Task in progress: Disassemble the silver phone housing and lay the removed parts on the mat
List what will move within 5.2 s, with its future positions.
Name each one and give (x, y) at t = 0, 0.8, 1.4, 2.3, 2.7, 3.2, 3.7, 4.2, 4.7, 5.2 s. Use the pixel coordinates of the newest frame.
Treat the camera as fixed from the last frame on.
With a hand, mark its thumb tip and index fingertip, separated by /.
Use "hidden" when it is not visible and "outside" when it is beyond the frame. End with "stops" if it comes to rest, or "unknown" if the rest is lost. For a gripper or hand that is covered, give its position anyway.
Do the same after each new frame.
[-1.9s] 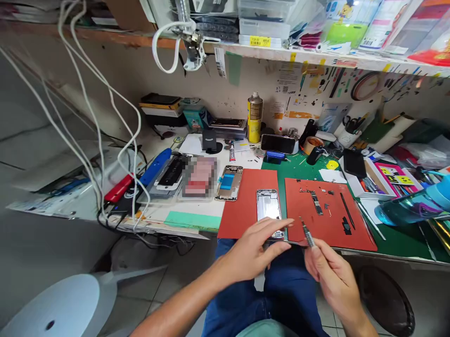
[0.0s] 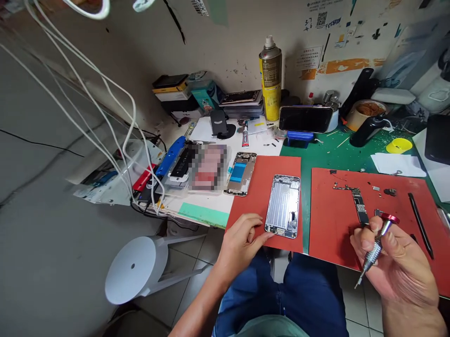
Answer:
silver screwdriver with red cap: (375, 250) (373, 248) (372, 247) (363, 242) (363, 243) (366, 244) (366, 244) (365, 243) stops
left hand: (268, 233)/(263, 226) (293, 227)/(276, 223) (279, 234)/(261, 219) (272, 233)/(270, 219) (294, 238)/(270, 214) (283, 231)/(270, 214) (278, 238)/(262, 217) (284, 235)/(271, 219) (273, 232)/(277, 215) (277, 230)/(283, 217)

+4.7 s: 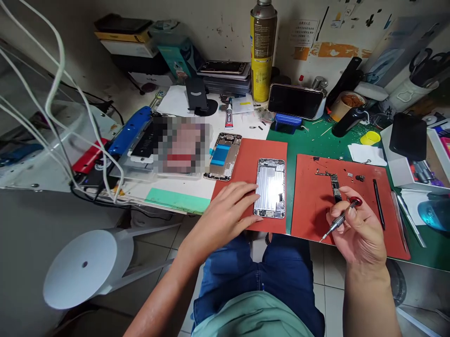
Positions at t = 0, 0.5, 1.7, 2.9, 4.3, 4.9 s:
silver screwdriver with red cap: (339, 221) (338, 220) (307, 210) (295, 208) (299, 206) (303, 206)
right hand: (345, 207)/(341, 190) (344, 207)/(339, 190) (301, 208)/(309, 189) (296, 206)/(296, 212) (297, 207)/(297, 203) (299, 205)/(302, 197)

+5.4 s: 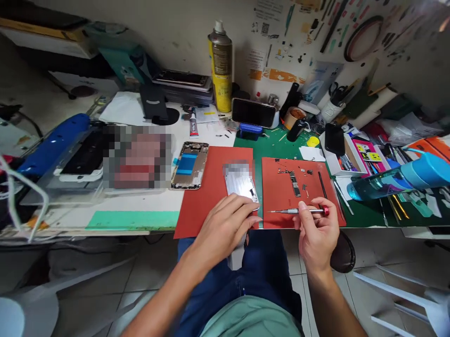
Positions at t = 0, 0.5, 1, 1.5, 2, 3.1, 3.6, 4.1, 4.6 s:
silver screwdriver with red cap: (299, 212) (328, 224) (368, 238) (369, 239) (364, 237) (323, 218) (272, 208) (266, 205) (263, 204)
left hand: (255, 217)/(259, 210) (299, 224)/(303, 224) (313, 206)/(314, 206) (314, 207)/(314, 202) (307, 209)/(316, 201) (237, 218)/(242, 198) (234, 216)/(241, 201) stops
right hand: (300, 204)/(312, 204) (333, 218)/(341, 219) (372, 231)/(384, 237) (372, 232)/(383, 240) (367, 230)/(378, 236) (310, 215)/(325, 203) (268, 212)/(274, 196) (263, 209)/(267, 195) (261, 207)/(264, 195)

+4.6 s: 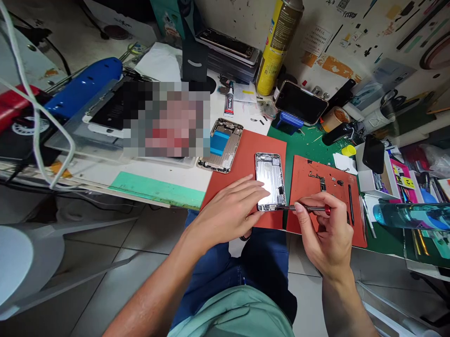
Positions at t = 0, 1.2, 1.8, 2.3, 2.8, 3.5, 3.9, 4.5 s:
silver screwdriver with red cap: (304, 208) (298, 205) (298, 207) (298, 207) (298, 207) (301, 206) (317, 210) (371, 238)
left hand: (264, 210)/(272, 197) (258, 209)/(273, 198) (258, 209)/(272, 200) (259, 210)/(272, 201) (259, 210)/(270, 203) (261, 210)/(270, 202) (270, 212)/(274, 203) (316, 217)/(316, 221)
right hand: (298, 210)/(310, 199) (289, 203)/(295, 207) (291, 206)/(296, 206) (291, 207)/(296, 207) (292, 206)/(298, 205) (295, 204)/(306, 198) (314, 204)/(329, 203) (375, 230)/(387, 238)

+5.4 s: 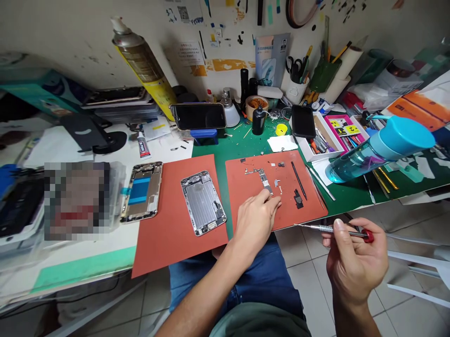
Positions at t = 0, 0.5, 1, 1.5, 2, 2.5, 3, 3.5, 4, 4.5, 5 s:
silver screwdriver with red cap: (333, 230) (280, 236) (205, 231) (204, 229) (201, 230) (193, 234) (195, 236) (201, 235) (193, 238) (190, 237) (192, 234)
left hand: (277, 201)/(278, 204) (204, 236)/(201, 212) (200, 238)/(198, 226) (200, 238)/(198, 227) (201, 238)/(197, 227) (197, 237)/(197, 228) (203, 237)/(202, 225) (205, 237)/(204, 226) (201, 240)/(201, 231) (201, 238)/(200, 232) (197, 238)/(201, 232)
right hand: (335, 222)/(351, 223) (275, 230)/(294, 221) (206, 227)/(209, 221) (207, 225)/(207, 220) (201, 225)/(207, 223) (195, 231)/(197, 233) (191, 233)/(200, 228) (189, 234)/(206, 227) (188, 239)/(198, 232) (191, 235)/(194, 234) (196, 234)/(194, 233)

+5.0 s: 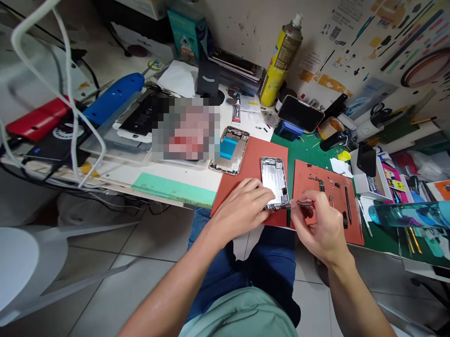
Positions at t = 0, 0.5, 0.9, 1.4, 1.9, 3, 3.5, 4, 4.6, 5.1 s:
silver screwdriver with red cap: (299, 203) (307, 205) (321, 205) (393, 244) (409, 268) (323, 209) (298, 182) stops
left hand: (269, 208)/(273, 205) (274, 209)/(275, 204) (281, 208)/(280, 204) (322, 214)/(322, 217) (329, 212)/(327, 215) (260, 192)/(252, 207) (267, 201)/(266, 203) (268, 205)/(266, 206) stops
right hand: (293, 205)/(298, 203) (304, 203)/(312, 199) (318, 201)/(330, 202) (390, 237)/(401, 247) (404, 265)/(412, 275) (317, 214)/(319, 217) (293, 200)/(288, 200) (284, 203)/(276, 207) stops

